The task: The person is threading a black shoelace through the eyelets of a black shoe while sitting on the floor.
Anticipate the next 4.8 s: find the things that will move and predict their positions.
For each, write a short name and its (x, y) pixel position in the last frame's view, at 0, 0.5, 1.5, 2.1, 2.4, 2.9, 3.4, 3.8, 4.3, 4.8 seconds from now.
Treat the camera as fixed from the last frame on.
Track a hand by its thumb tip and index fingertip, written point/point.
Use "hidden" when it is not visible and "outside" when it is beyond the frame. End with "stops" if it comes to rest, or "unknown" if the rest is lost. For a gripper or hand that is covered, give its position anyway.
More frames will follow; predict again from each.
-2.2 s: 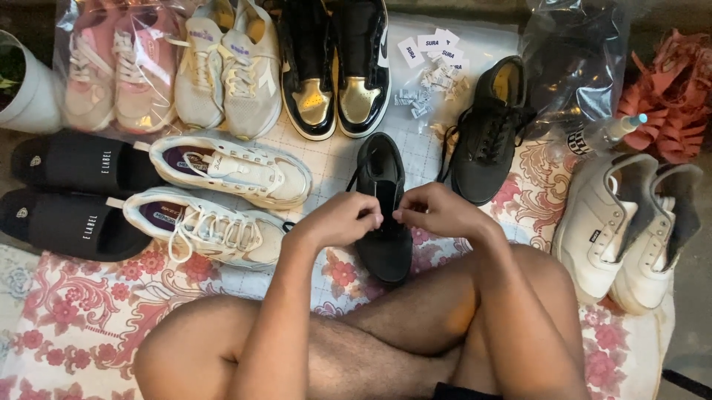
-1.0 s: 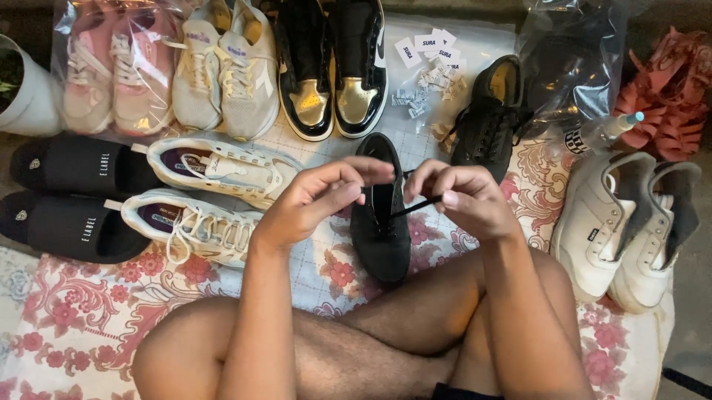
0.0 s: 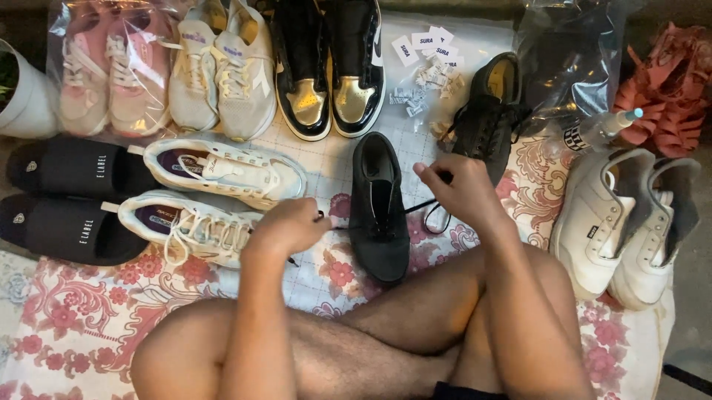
black shoelace: (403, 213) (382, 228) (387, 231) stops
left hand: (328, 225)/(308, 228) (374, 230)/(366, 221) (364, 224)/(348, 239) (356, 227)/(340, 237) (370, 223)/(348, 238) (376, 230)/(359, 244) (373, 235)/(362, 237) (384, 228)/(365, 232) (377, 224)/(365, 236) (364, 227)/(352, 242)
right hand: (421, 165)/(430, 185) (393, 223)/(400, 218) (412, 223)/(424, 229) (420, 223)/(427, 230) (416, 224)/(416, 229) (410, 229)/(415, 236) (391, 237)/(403, 236) (394, 231)/(405, 238) (394, 231)/(402, 235) (415, 225)/(418, 235)

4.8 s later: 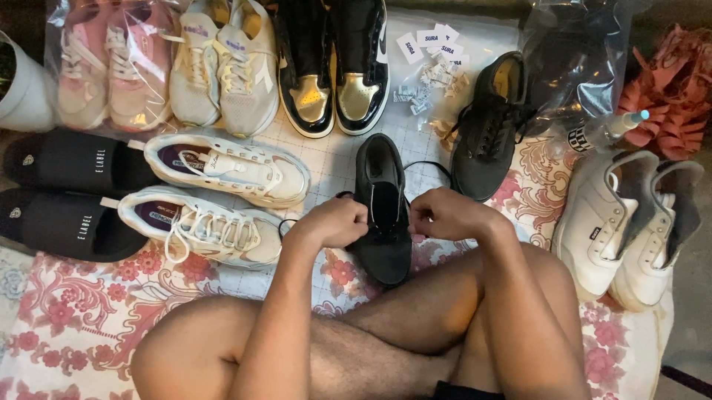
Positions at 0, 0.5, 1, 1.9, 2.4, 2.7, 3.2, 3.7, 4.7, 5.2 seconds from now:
black shoelace: (387, 230) (386, 230) (387, 227) (398, 213) (390, 218) (384, 226) (384, 229) (388, 226) (392, 224) (400, 197)
left hand: (364, 224)/(353, 238) (363, 225)/(352, 239) (366, 216)/(362, 229) (379, 196)/(382, 206) (359, 198)/(358, 207) (362, 225)/(351, 232) (352, 232)/(344, 227) (370, 229)/(361, 225) (368, 227)/(357, 221) (399, 192)/(388, 197)
right hand: (416, 222)/(418, 232) (411, 225)/(420, 231) (414, 220)/(416, 228) (423, 202)/(428, 211) (411, 207)/(409, 209) (401, 217)/(405, 226) (412, 220)/(417, 225) (408, 216)/(411, 207) (414, 221)/(415, 226) (410, 201)/(415, 206)

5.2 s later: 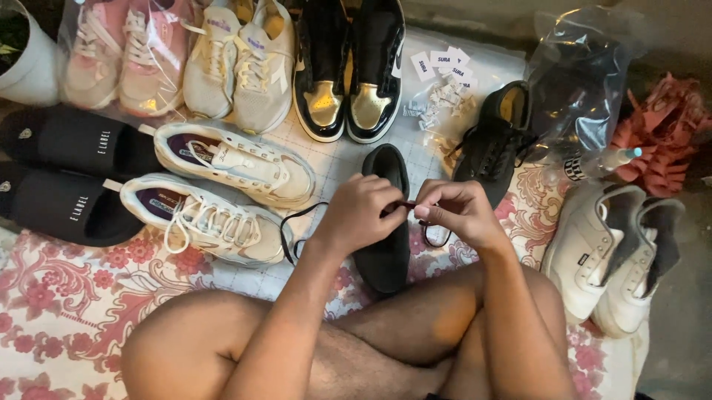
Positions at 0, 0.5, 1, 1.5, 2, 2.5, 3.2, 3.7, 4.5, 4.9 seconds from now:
black shoelace: (408, 208) (408, 196) (399, 202) (402, 213) (387, 215) (403, 217) (373, 184) (408, 205) (400, 226) (389, 234)
left hand: (408, 203)/(396, 207) (401, 181)/(402, 185) (372, 179)/(367, 160) (410, 181)/(392, 200) (334, 173)/(321, 183) (398, 206)/(383, 223) (314, 159)/(313, 178) (414, 244)/(419, 237) (375, 242)/(364, 241) (370, 234)/(369, 243)
right hand: (418, 213)/(422, 218) (414, 215)/(419, 223) (421, 223)/(422, 229) (407, 224)/(408, 229) (423, 230)/(425, 235) (412, 222)/(411, 229) (430, 205)/(428, 206) (450, 171)/(449, 174) (426, 217)/(444, 230) (398, 248)/(410, 238)

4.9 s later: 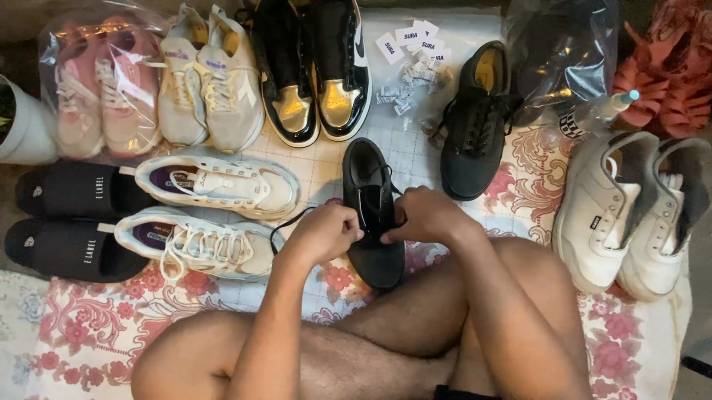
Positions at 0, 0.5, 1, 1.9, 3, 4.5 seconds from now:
black shoelace: (376, 229) (404, 220) (381, 231) (379, 223) (411, 156) (411, 156)
left hand: (353, 233)/(355, 242) (351, 238)/(351, 246) (352, 245)/(354, 254) (365, 209)/(348, 212) (344, 214)/(362, 175) (385, 202)/(377, 185)
right hand: (389, 241)/(404, 228) (420, 184)/(437, 198) (389, 236)/(395, 237) (388, 204)/(405, 200) (371, 199)/(367, 182) (393, 248)/(391, 251)

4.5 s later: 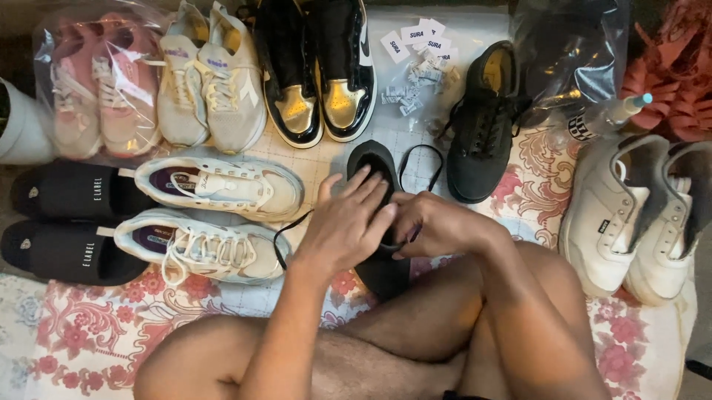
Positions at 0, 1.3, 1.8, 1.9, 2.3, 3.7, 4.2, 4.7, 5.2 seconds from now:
left hand: (392, 206)/(384, 188) (388, 259)/(368, 250) (383, 264)/(360, 246) (387, 266)/(360, 250) (376, 267)/(362, 249) (399, 269)/(374, 245) (394, 287)/(386, 250) (398, 288)/(381, 250) (372, 228)/(365, 223)
right hand: (400, 253)/(398, 256) (396, 246)/(404, 250) (393, 258)/(386, 239) (386, 262)/(386, 244) (413, 263)/(401, 247) (381, 203)/(367, 199) (393, 213)/(392, 197) (382, 218)/(388, 217) (382, 216)/(377, 196)

